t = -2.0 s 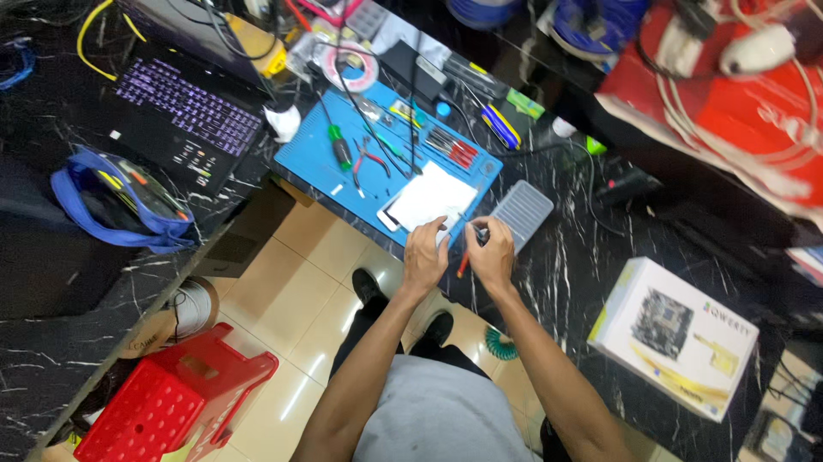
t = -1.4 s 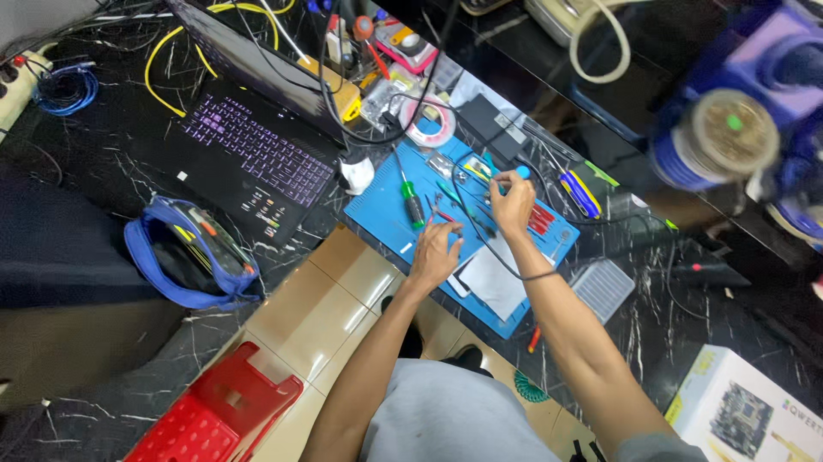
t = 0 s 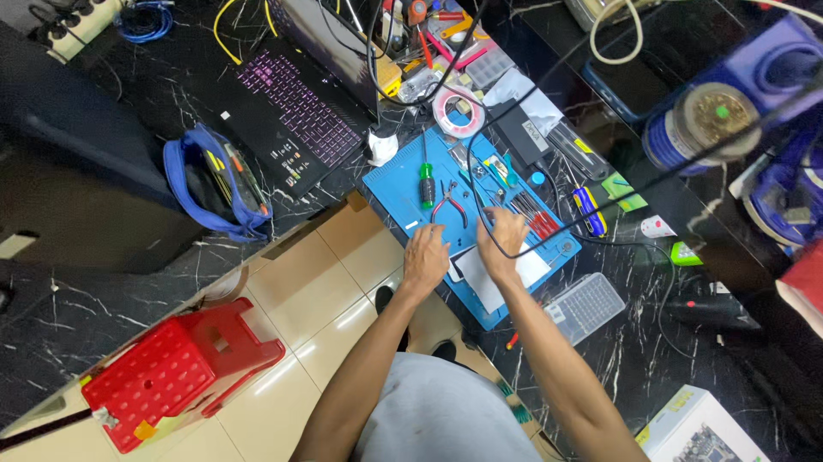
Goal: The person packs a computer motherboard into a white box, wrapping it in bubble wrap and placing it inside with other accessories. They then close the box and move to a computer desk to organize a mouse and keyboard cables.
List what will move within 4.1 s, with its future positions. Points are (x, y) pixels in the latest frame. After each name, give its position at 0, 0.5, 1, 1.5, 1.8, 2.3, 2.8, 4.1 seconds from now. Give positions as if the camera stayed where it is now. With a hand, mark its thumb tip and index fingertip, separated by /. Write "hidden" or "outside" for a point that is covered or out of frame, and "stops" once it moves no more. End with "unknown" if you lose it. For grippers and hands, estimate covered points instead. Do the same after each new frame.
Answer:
left hand: (449, 248)/(446, 231) (398, 302)/(397, 278) (291, 312)/(272, 298) (60, 268)/(3, 287) (52, 273)/(28, 279) outside outside outside
right hand: (480, 226)/(483, 216) (421, 293)/(415, 261) (332, 295)/(328, 278) (104, 243)/(103, 232) (76, 303)/(84, 300) (2, 348)/(7, 335) outside outside

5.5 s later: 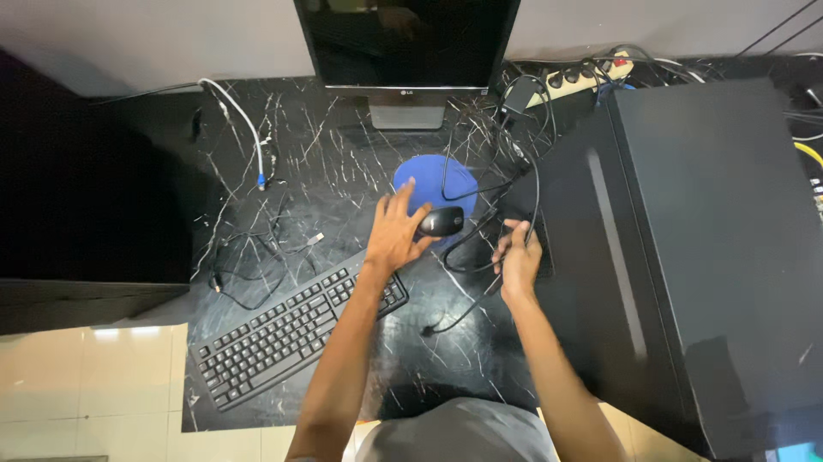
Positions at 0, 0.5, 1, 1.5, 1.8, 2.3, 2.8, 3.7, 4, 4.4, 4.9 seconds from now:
black wired mouse: (441, 222) (362, 327) (235, 461) (280, 349) (354, 322) (302, 295) outside (335, 315) outside (356, 374) (355, 308)
blue VGA plug with adapter and cable: (495, 281) (495, 271) (459, 420) stops
left hand: (435, 246)/(430, 211) (356, 346)/(367, 330) outside/(256, 419) (288, 333)/(300, 328) (365, 297)/(396, 319) (300, 265)/(338, 285) outside (335, 272)/(366, 293) outside (389, 396)/(391, 341) (380, 304)/(356, 295)
right hand: (527, 229)/(506, 230) (484, 248)/(502, 245) (457, 230)/(466, 235) (498, 170)/(478, 203) (607, 211)/(524, 199) (476, 427)/(423, 397) (435, 172)/(438, 172) (437, 436)/(433, 426) (441, 276)/(378, 292) (456, 210)/(423, 217) (437, 293)/(413, 298)

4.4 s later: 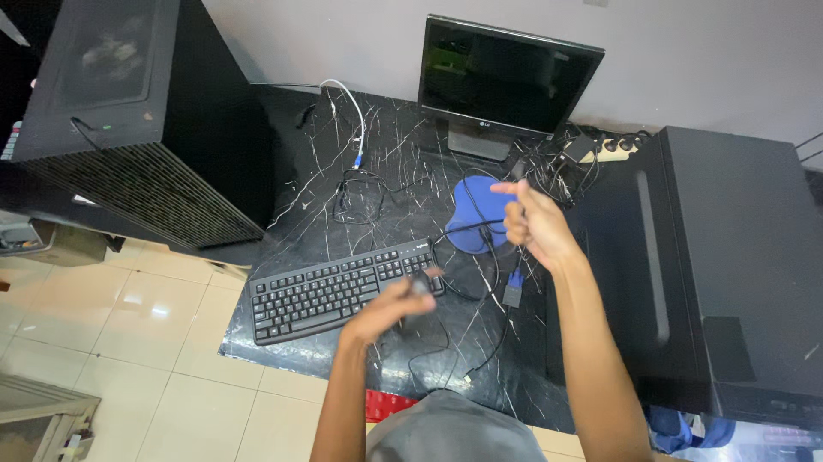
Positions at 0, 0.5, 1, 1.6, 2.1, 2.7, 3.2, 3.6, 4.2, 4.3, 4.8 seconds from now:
black wired mouse: (419, 285) (409, 267) (409, 262) (397, 268) stops
left hand: (442, 308)/(445, 282) (429, 272)/(408, 263) (417, 264)/(390, 231) (445, 229)/(461, 240) (387, 196)/(396, 239) (409, 236)/(429, 243) (381, 227)/(405, 259) (451, 252)/(450, 288) (431, 236)/(441, 260) (398, 231)/(417, 261) (449, 258)/(441, 294)
right hand: (526, 184)/(495, 190) (498, 241)/(473, 248) (493, 245)/(474, 252) (474, 228)/(473, 227) (443, 298)/(436, 296) (464, 264)/(458, 262) (419, 299)/(419, 293) (449, 289)/(459, 271) (426, 275)/(425, 272) (420, 287)/(415, 280) (447, 293)/(459, 277)

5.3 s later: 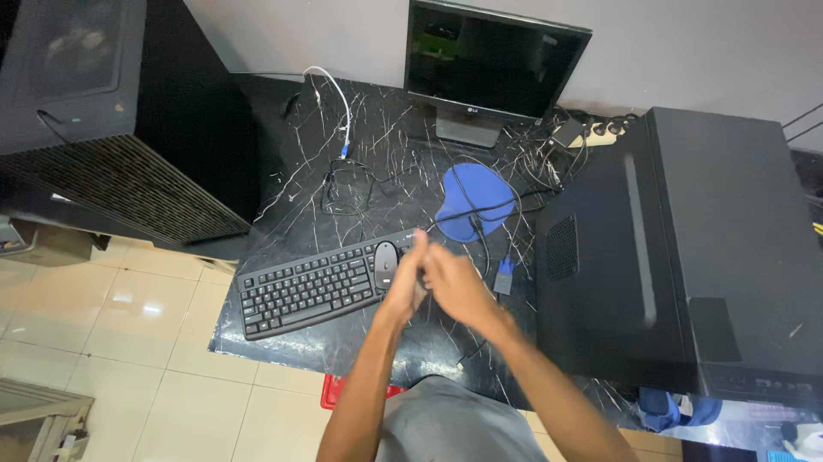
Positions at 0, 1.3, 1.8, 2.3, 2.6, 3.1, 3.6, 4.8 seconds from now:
black wired mouse: (385, 262) (385, 262) (388, 264) (400, 265) (391, 266) (385, 267) (397, 274) (391, 274)
left hand: (422, 237)/(435, 268) (456, 250)/(465, 287) (420, 245)/(424, 280) (377, 225)/(396, 253) (454, 269)/(455, 294) (406, 247)/(421, 280) (371, 244)/(400, 269) (408, 258)/(424, 292)
right hand: (422, 268)/(419, 271) (457, 260)/(463, 263) (457, 246)/(454, 260) (426, 309)/(420, 318) (441, 299)/(463, 297) (425, 270)/(420, 282) (418, 305)/(415, 307) (406, 295)/(406, 298)

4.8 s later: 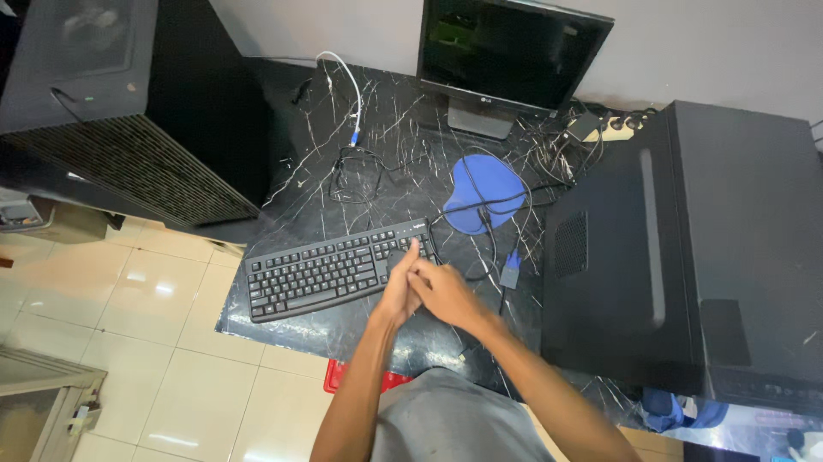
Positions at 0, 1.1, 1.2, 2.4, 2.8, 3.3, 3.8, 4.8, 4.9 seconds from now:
black wired mouse: (396, 262) (431, 299) (431, 302) (435, 310) (456, 298) (446, 324) (464, 313) (469, 315) (461, 308)
left hand: (414, 246)/(429, 282) (438, 289)/(438, 300) (422, 277)/(428, 296) (441, 287)/(444, 304) (430, 279)/(418, 295) (393, 231)/(394, 248) (457, 347)/(456, 328) (445, 337)/(460, 268) (438, 336)/(452, 264)
right hand: (411, 284)/(411, 287) (435, 279)/(453, 287) (442, 274)/(457, 284) (439, 300)/(451, 308) (442, 305)/(458, 312) (431, 358)/(416, 300) (457, 316)/(453, 310) (447, 335)/(444, 291) (442, 329)/(438, 301)

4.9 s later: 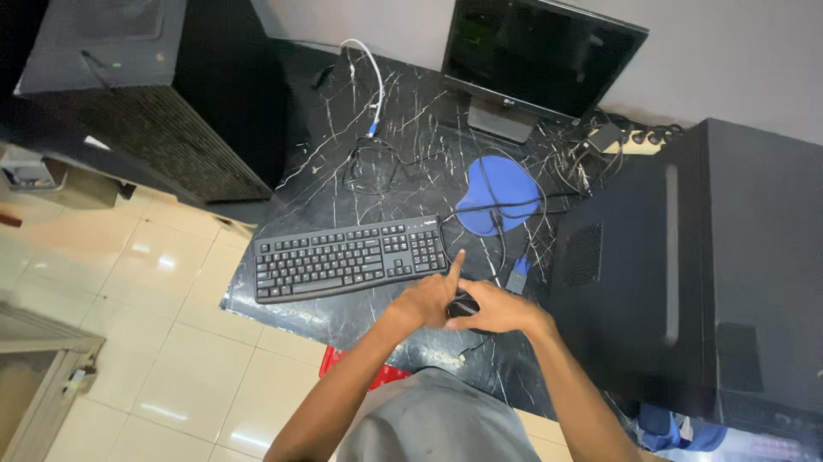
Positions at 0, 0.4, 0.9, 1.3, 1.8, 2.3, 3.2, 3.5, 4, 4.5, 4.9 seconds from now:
black wired mouse: (468, 309) (464, 300) (436, 286) (441, 272) (513, 254) (524, 183) (534, 216) (541, 199) (525, 148) (531, 151) (544, 143)
blue mouse pad: (496, 195) (496, 195) (496, 195) (496, 195) (500, 191) (494, 207) (495, 153) (526, 153) (526, 144) (537, 164) (538, 166)
left hand: (442, 335)/(462, 264) (436, 294)/(441, 271) (414, 267)/(421, 263) (426, 244)/(427, 224) (479, 197)/(463, 177) (489, 211)/(459, 186) (482, 149)/(468, 134) (517, 138)/(499, 116) (518, 161)/(514, 145) (535, 184)/(537, 169) (546, 178)/(537, 155)
right hand: (448, 329)/(445, 301) (448, 291)/(448, 279) (410, 274)/(415, 257) (422, 240)/(424, 251) (519, 228)/(514, 245) (516, 168)/(522, 176) (528, 215)/(543, 225) (537, 197)/(549, 208) (539, 122)/(533, 135) (547, 128)/(546, 137) (568, 123)/(572, 119)

